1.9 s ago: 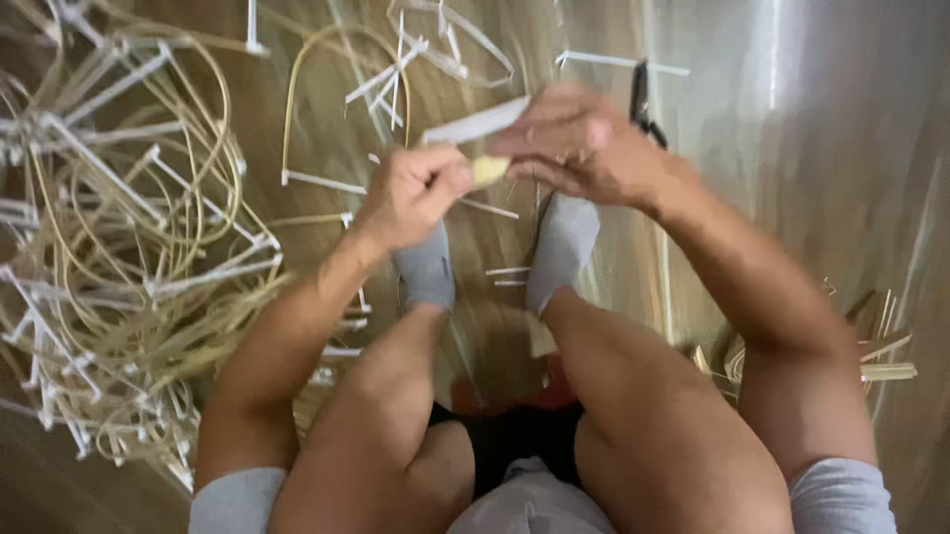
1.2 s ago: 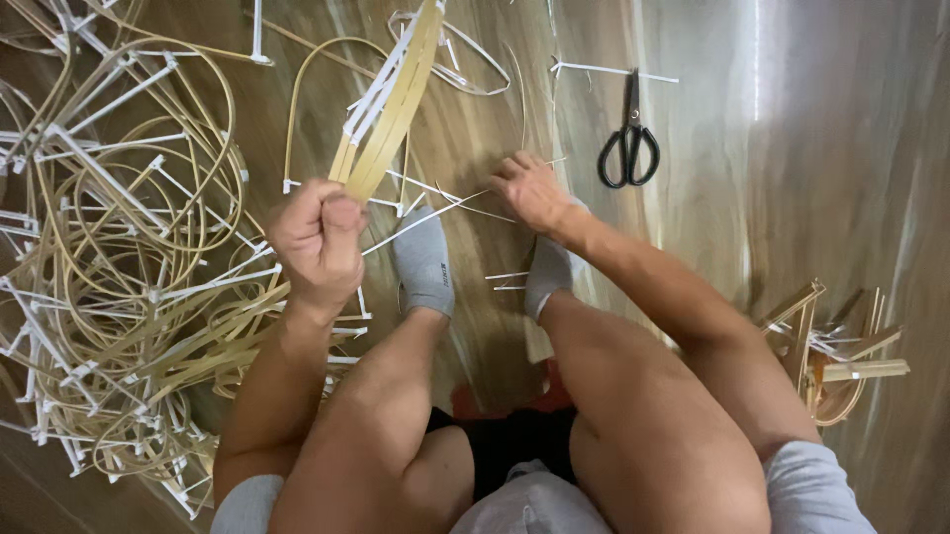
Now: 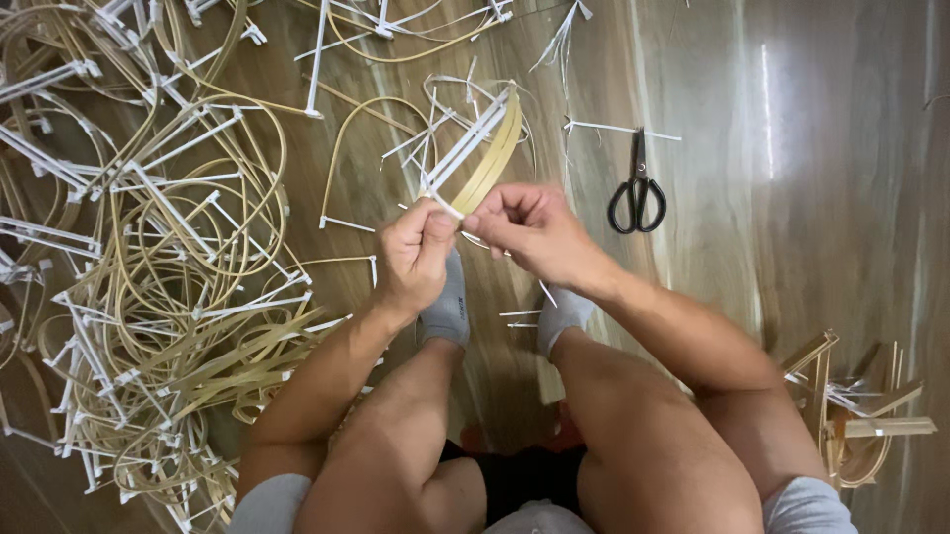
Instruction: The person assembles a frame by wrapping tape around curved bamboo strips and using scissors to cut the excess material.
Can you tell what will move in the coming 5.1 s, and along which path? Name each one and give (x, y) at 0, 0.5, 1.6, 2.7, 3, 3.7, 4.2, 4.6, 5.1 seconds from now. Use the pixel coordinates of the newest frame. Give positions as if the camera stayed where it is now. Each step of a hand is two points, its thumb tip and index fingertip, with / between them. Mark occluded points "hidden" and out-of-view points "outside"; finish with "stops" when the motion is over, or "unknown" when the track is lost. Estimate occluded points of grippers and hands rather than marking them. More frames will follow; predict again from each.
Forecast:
bundle of curved bamboo frames: (484, 157) (361, 121) (513, 181) (511, 203) (504, 198) (510, 194) (507, 204) (511, 198) (355, 147)
long white tape strip: (478, 240) (451, 211) (550, 225) (593, 198) (585, 194) (592, 189) (589, 195) (590, 189) (583, 163)
left hand: (445, 212)/(456, 225) (347, 179)/(359, 199) (484, 212)/(485, 225) (492, 215)/(484, 227) (488, 206)/(482, 219) (491, 202)/(484, 215) (490, 210)/(480, 224) (495, 201)/(488, 221) (227, 215)/(247, 245)
right hand: (473, 221)/(478, 232) (539, 227)/(537, 234) (578, 229)/(572, 202) (526, 216)/(516, 192) (521, 212)/(512, 188) (525, 206)/(511, 179) (525, 217)/(510, 191) (526, 209)/(512, 184) (563, 180)/(553, 159)

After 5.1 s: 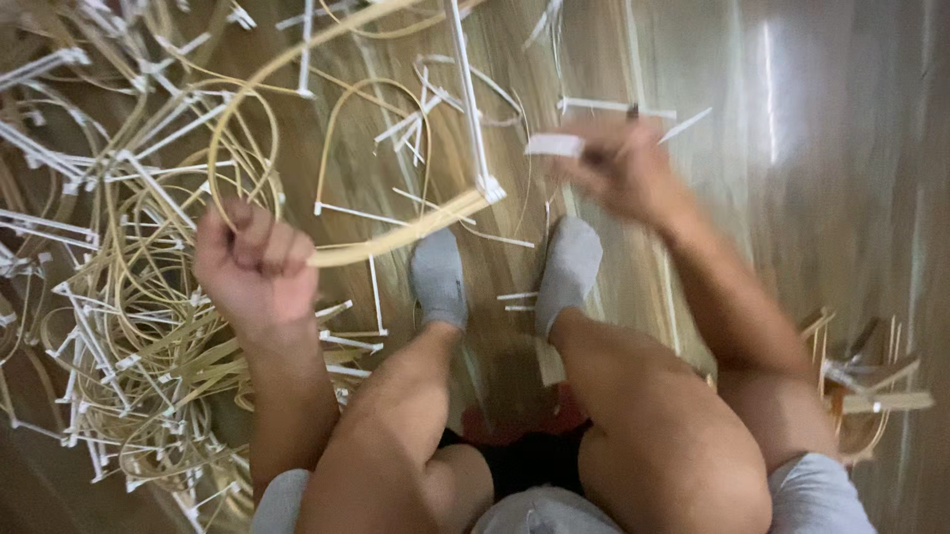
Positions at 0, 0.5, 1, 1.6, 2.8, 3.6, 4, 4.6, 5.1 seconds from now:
bundle of curved bamboo frames: (341, 133) (335, 245) (331, 245) (429, 163) (516, 170) (518, 171) (519, 172) (509, 176) (504, 176)
long white tape strip: (572, 145) (546, 252) (542, 247) (578, 206) (580, 208) (583, 238) stops
left hand: (213, 204)/(235, 234) (195, 350)/(214, 367) (211, 346)/(227, 359) (351, 212)/(363, 214) (489, 182)/(485, 198) (485, 180)/(479, 192) (482, 178)/(478, 195) (466, 182)/(465, 203) (459, 183)/(463, 205)
right hand: (552, 164)/(542, 143) (520, 264)/(508, 250) (525, 270)/(517, 258) (584, 187)/(557, 193) (548, 196)/(550, 200) (517, 201)/(516, 208) (514, 201)/(514, 208) (500, 204)/(502, 211) (494, 206)/(500, 212)

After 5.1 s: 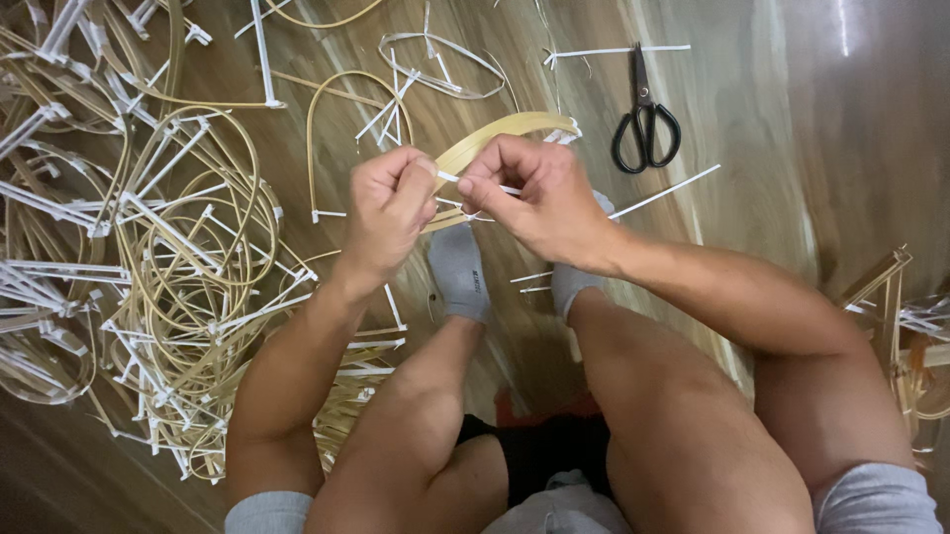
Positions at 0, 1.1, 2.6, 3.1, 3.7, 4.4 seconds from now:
bundle of curved bamboo frames: (478, 145) (450, 140) (463, 153) (438, 168) (461, 146) (454, 126)
long white tape strip: (572, 208) (543, 206) (448, 228) (433, 187) (419, 199) (421, 197)
left hand: (429, 163)/(437, 187) (392, 167)/(405, 185) (415, 182)/(433, 199) (450, 200)/(461, 201) (405, 178)/(419, 187) (407, 165)/(416, 179)
right hand: (464, 186)/(473, 191) (436, 188)/(453, 196) (469, 222)/(451, 192) (451, 228)/(454, 219) (461, 245)/(467, 236) (470, 244)/(476, 239)

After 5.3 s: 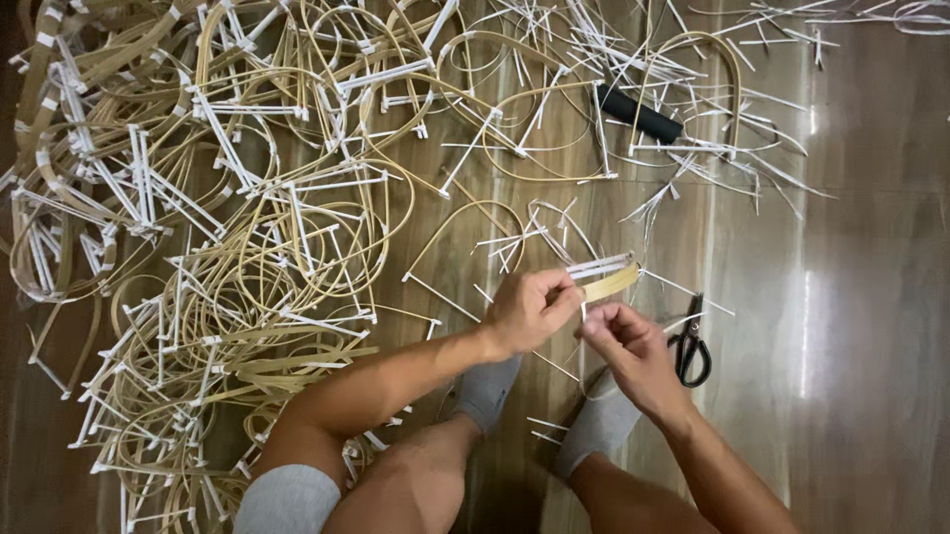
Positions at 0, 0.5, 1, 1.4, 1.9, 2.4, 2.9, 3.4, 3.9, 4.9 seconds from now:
bundle of curved bamboo frames: (601, 282) (586, 283) (630, 370) (550, 249) (539, 209) (602, 274) (517, 202) (588, 269) (627, 365) (518, 222)
long white tape strip: (583, 329) (608, 331) (576, 313) (555, 298) (588, 270) (594, 291) (565, 259) (570, 324) (571, 313) (572, 274)
left hand: (581, 292)/(573, 301) (552, 287)/(555, 302) (582, 361)/(583, 379) (560, 325)/(561, 326) (570, 308)/(561, 303) (559, 302)/(559, 319) (492, 227)/(494, 244) (556, 312)/(545, 322) (574, 364)/(583, 385) (560, 313)/(540, 311)
right hand: (594, 323)/(583, 323) (578, 321)/(577, 331) (580, 280)/(580, 285) (595, 342)/(599, 317) (591, 344)/(595, 347) (589, 322)/(596, 328) (617, 338)/(620, 343) (578, 326)/(575, 326) (568, 279)/(573, 280) (585, 348)/(589, 352)

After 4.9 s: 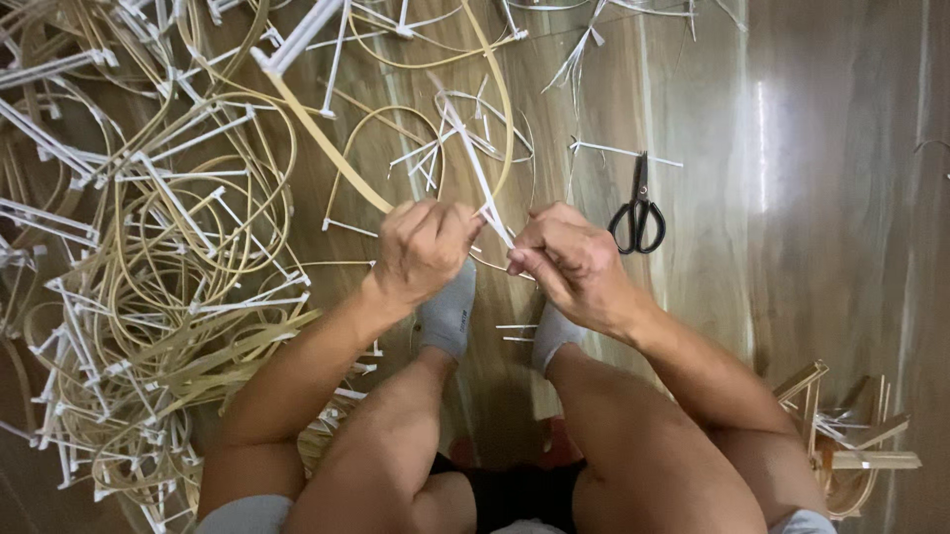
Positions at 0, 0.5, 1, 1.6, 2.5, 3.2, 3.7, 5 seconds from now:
bundle of curved bamboo frames: (401, 119) (535, 175) (455, 137) (482, 160) (509, 189) (556, 247) (480, 180) (501, 184)
long white tape strip: (478, 171) (502, 190) (559, 202) (513, 235) (521, 246) (492, 214) (478, 223) (551, 163)
left hand: (483, 217)/(460, 222) (477, 211)/(482, 236) (442, 170)/(447, 188) (479, 198)/(473, 216) (507, 232)/(494, 245) (508, 259)/(522, 278) (504, 251)/(509, 251) (459, 209)/(461, 228)
right hand: (514, 255)/(519, 258) (513, 242)/(519, 245) (611, 174)/(583, 172) (531, 243)/(533, 223) (525, 253)/(520, 255) (485, 189)/(490, 186) (507, 255)/(503, 218) (506, 259)/(501, 251)

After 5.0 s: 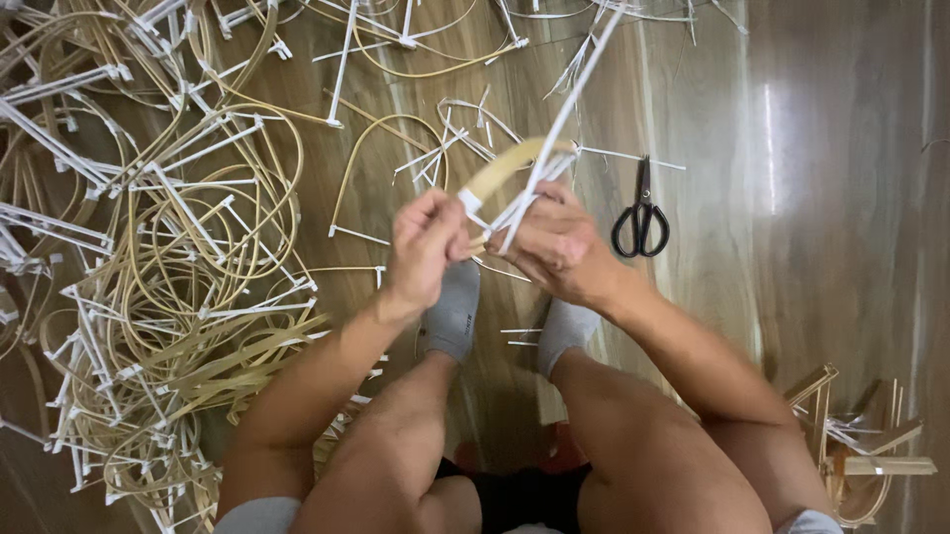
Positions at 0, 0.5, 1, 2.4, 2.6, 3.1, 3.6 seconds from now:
bundle of curved bamboo frames: (497, 178) (482, 157) (498, 180) (472, 175) (470, 175) (496, 228) (474, 250)
long white tape strip: (546, 156) (471, 218) (485, 248) (462, 218) (456, 203) (502, 194) (464, 189)
left hand: (455, 203)/(457, 222) (435, 192)/(434, 207) (468, 232)/(455, 236) (476, 245)/(486, 251) (480, 244)/(483, 256) (460, 229)/(470, 239) (445, 230)/(452, 240)
right hand: (501, 253)/(496, 244) (553, 228)/(541, 208) (494, 252)/(491, 266) (482, 243)/(475, 207) (479, 237)/(488, 227) (505, 252)/(509, 247) (492, 249)/(496, 249)

